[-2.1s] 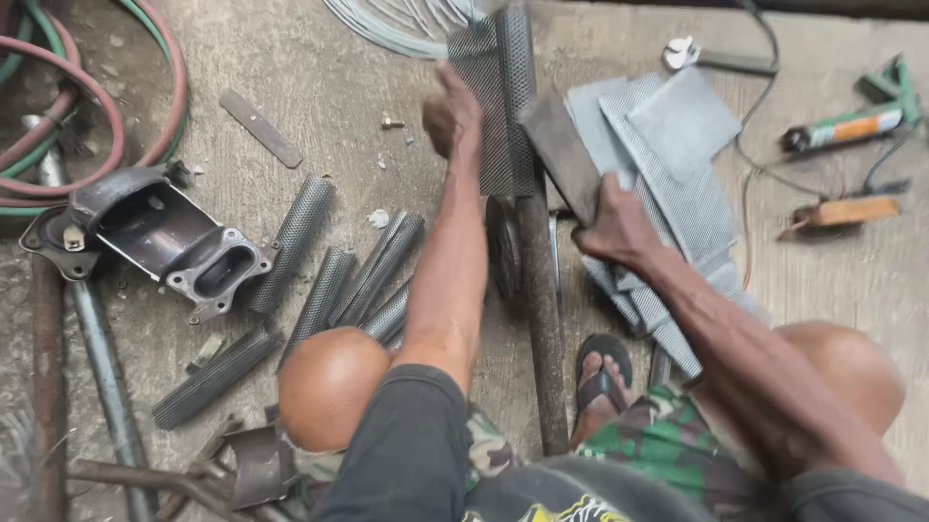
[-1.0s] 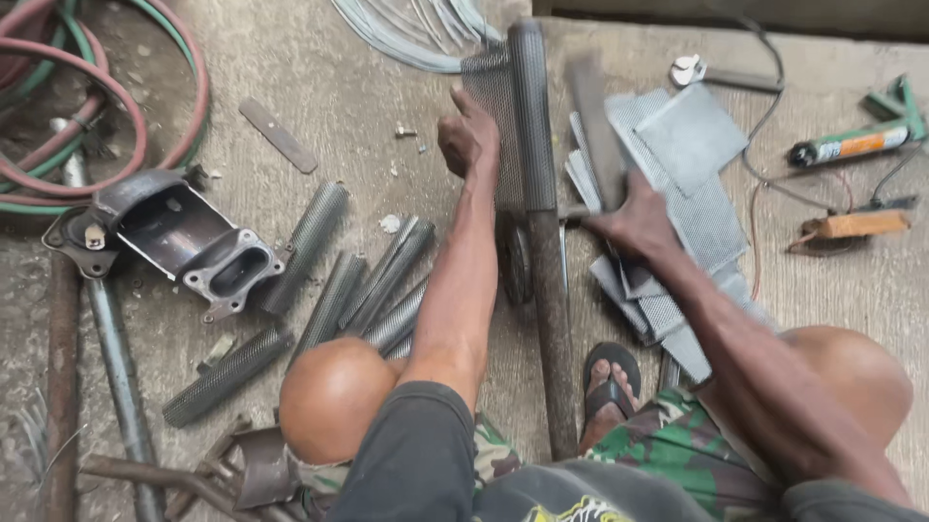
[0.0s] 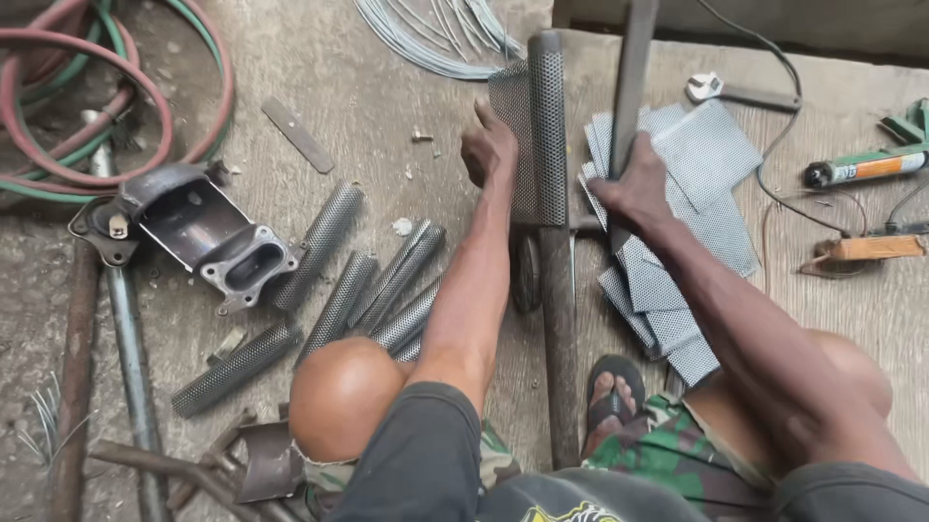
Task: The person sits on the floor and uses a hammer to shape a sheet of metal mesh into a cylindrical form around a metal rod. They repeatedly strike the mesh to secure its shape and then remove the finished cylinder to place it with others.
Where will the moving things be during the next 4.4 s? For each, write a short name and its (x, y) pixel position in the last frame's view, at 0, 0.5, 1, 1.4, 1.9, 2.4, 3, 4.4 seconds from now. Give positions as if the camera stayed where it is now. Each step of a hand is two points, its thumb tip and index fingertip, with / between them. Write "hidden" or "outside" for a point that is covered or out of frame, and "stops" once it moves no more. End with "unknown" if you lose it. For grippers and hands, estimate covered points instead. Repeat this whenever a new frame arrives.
perforated metal mesh sheet: (533, 132) (560, 115) (539, 100) (536, 101) (531, 107) (531, 115) (531, 113) (556, 153)
flat steel striking bar: (629, 113) (725, 132) (710, 134) (826, 160) (732, 112) (645, 102) (687, 96) (699, 118)
left hand: (485, 104)/(498, 144) (557, 44)/(534, 52) (490, 72)/(482, 93) (499, 52)/(496, 88) (494, 65)/(494, 110) (492, 80)/(490, 120) (489, 74)/(504, 117) (630, 130)/(582, 96)
right hand: (593, 190)/(625, 161) (668, 172)/(696, 165) (650, 193)/(704, 179) (708, 152)/(790, 104) (662, 163)/(696, 142) (626, 188)/(657, 154) (633, 176)/(668, 152) (639, 173)/(668, 159)

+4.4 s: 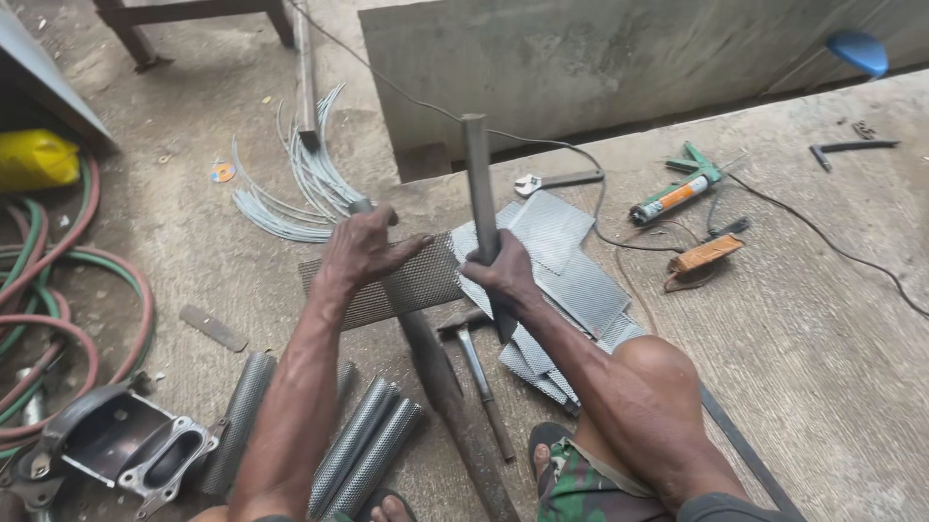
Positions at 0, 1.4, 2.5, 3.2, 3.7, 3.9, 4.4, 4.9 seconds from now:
perforated metal mesh sheet: (386, 283) (367, 238) (376, 264) (384, 270) (383, 271) (384, 269) (385, 267) (375, 256)
flat steel striking bar: (486, 225) (481, 234) (513, 224) (447, 294) (450, 305) (447, 254) (438, 219) (446, 246)
left hand: (427, 251)/(393, 239) (311, 228)/(330, 267) (328, 243)/(349, 274) (330, 246)/(363, 254) (330, 247)/(361, 248) (331, 247)/(367, 241) (335, 244)/(366, 237) (313, 236)/(342, 240)
right hand: (461, 274)/(484, 257) (453, 307)/(460, 286) (457, 275)/(465, 219) (469, 338)/(482, 316) (477, 352)/(480, 327) (457, 315)/(477, 293) (445, 276)/(461, 254) (452, 301)/(467, 279)

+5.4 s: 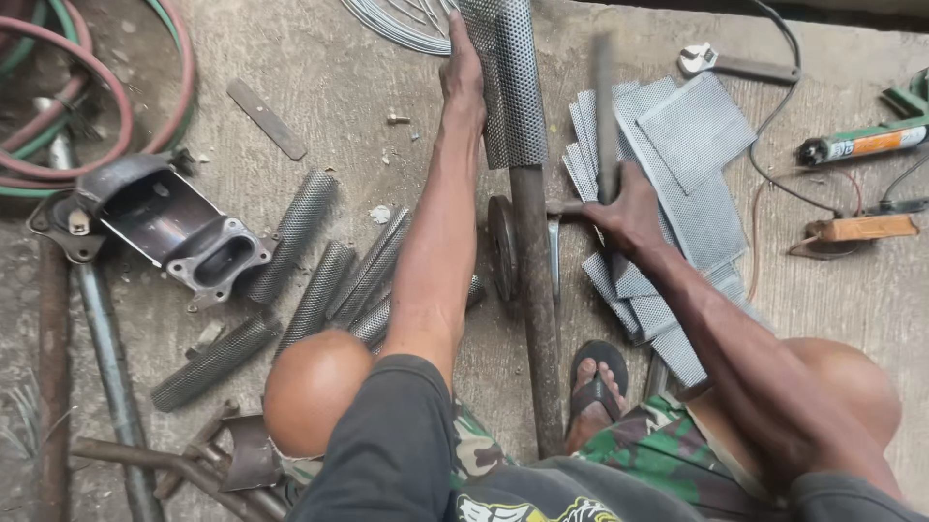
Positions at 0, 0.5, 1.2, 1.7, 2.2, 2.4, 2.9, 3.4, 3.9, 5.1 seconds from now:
perforated metal mesh sheet: (509, 80) (518, 101) (520, 114) (520, 103) (513, 111) (519, 104) (520, 114) (502, 68) (603, 46) (712, 92)
flat steel striking bar: (607, 145) (605, 135) (635, 124) (591, 152) (591, 183) (601, 146) (599, 115) (723, 107) (778, 148) (878, 156)
left hand: (452, 18)/(458, 42) (470, 38)/(472, 95) (464, 57)/(477, 115) (458, 49)/(480, 100) (459, 55)/(513, 74) (462, 45)/(500, 60) (490, 48)/(532, 81) outside/(482, 40) outside outside
right hand: (566, 210)/(603, 194) (570, 207)/(613, 186) (605, 197)/(631, 180) (577, 228)/(603, 204) (582, 241)/(599, 213) (572, 221)/(612, 201) (594, 182)/(608, 157) (648, 168)/(673, 143) (716, 178)/(702, 181) (855, 171)/(795, 175)

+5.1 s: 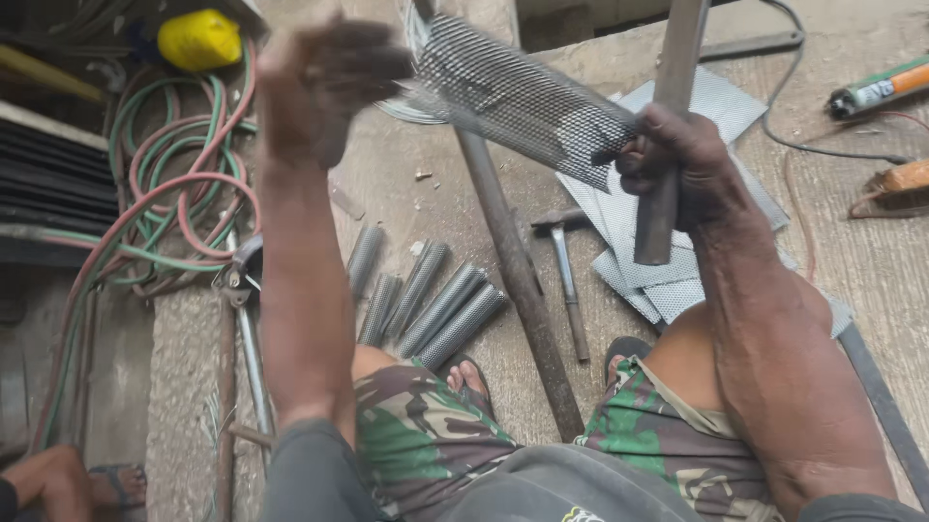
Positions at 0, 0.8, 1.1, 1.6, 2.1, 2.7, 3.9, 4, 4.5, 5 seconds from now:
perforated metal mesh sheet: (520, 104) (422, 109) (457, 105) (477, 149) (470, 144) (485, 157) (482, 149) (474, 151) (477, 151) (427, 140)
flat steel striking bar: (672, 109) (698, 115) (688, 122) (553, 177) (515, 228) (583, 183) (537, 259) (509, 239) (508, 254) (557, 201)
left hand: (347, 34)/(391, 47) (457, 102)/(423, 116) (480, 106)/(437, 122) (473, 148)/(468, 160) (472, 139)/(465, 145) (483, 109)/(474, 148) (467, 102)/(460, 141) (464, 103)/(458, 142) (454, 116)/(471, 137) (441, 114)/(448, 130)
right hand: (640, 126)/(635, 141) (669, 93)/(670, 124) (656, 119)/(655, 146) (517, 209)/(576, 166) (481, 250)/(537, 208) (545, 183)/(608, 154) (554, 207)/(544, 221) (489, 248)/(500, 241) (476, 266)/(512, 235) (531, 216)/(551, 201)

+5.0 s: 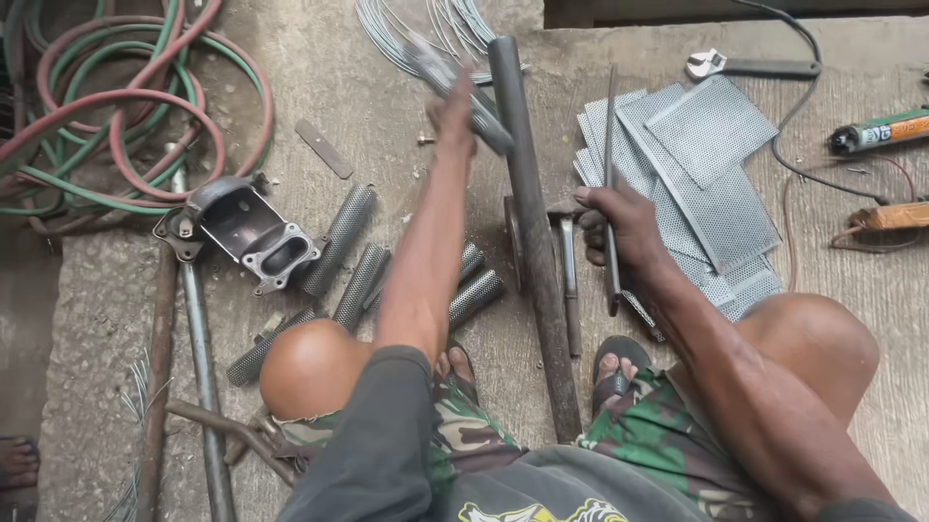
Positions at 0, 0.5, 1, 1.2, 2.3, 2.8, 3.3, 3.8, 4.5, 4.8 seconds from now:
perforated metal mesh sheet: (460, 96) (501, 172) (503, 168) (500, 173) (537, 135) (577, 154) (518, 151) (498, 156) (495, 143) (506, 148)
flat steel striking bar: (611, 191) (748, 111) (645, 124) (574, 149) (664, 150) (677, 98) (649, 118) (562, 164) (571, 142) (592, 132)
left hand: (487, 68)/(481, 88) (514, 210)/(518, 181) (530, 202)/(511, 189) (529, 193)/(511, 181) (526, 124)/(539, 140) (564, 152)/(546, 200) (541, 228)/(499, 195) (513, 215)/(478, 207) (521, 198)/(472, 185) (476, 159)/(463, 144)
right hand: (583, 203)/(600, 189) (641, 199)/(711, 167) (610, 198)/(655, 164) (594, 232)/(616, 193) (606, 162)/(646, 144) (614, 154)/(640, 123) (596, 160)/(631, 146) (563, 219)/(604, 192) (565, 217)/(611, 180) (568, 199)/(622, 170)

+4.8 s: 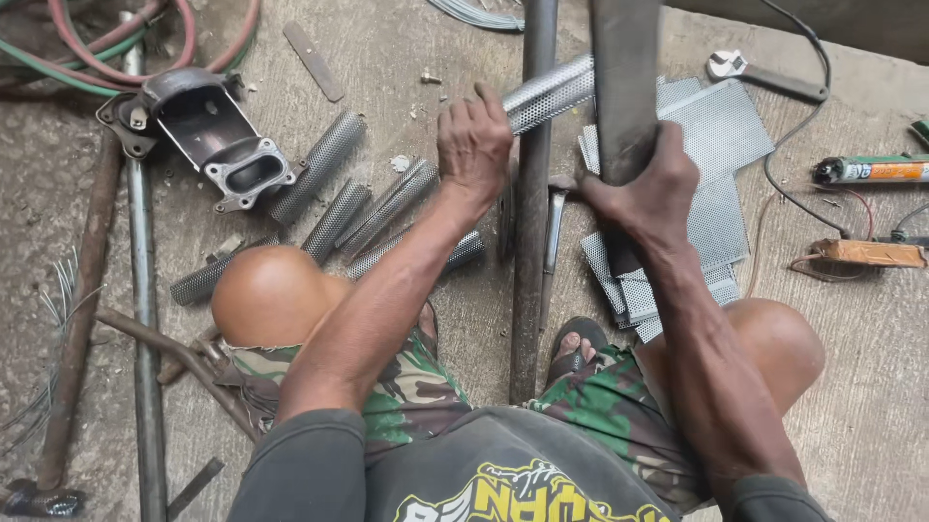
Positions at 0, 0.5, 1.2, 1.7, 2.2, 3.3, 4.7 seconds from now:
perforated metal mesh sheet: (525, 107) (530, 121) (556, 86) (557, 163) (509, 111) (525, 98) (518, 103)
flat steel striking bar: (626, 109) (606, 123) (627, 131) (658, 149) (737, 127) (620, 112) (581, 125)
left hand: (491, 112)/(481, 92) (491, 122)/(485, 100) (590, 130)/(566, 141) (513, 159)/(499, 117) (513, 162)/(468, 154) (477, 112)/(470, 90) (524, 177)/(499, 171)
right hand: (584, 175)/(645, 156) (579, 193)/(636, 168) (571, 181)/(614, 161) (648, 172)/(613, 167) (640, 158)/(723, 148) (577, 173)/(639, 155) (554, 184)/(602, 160)

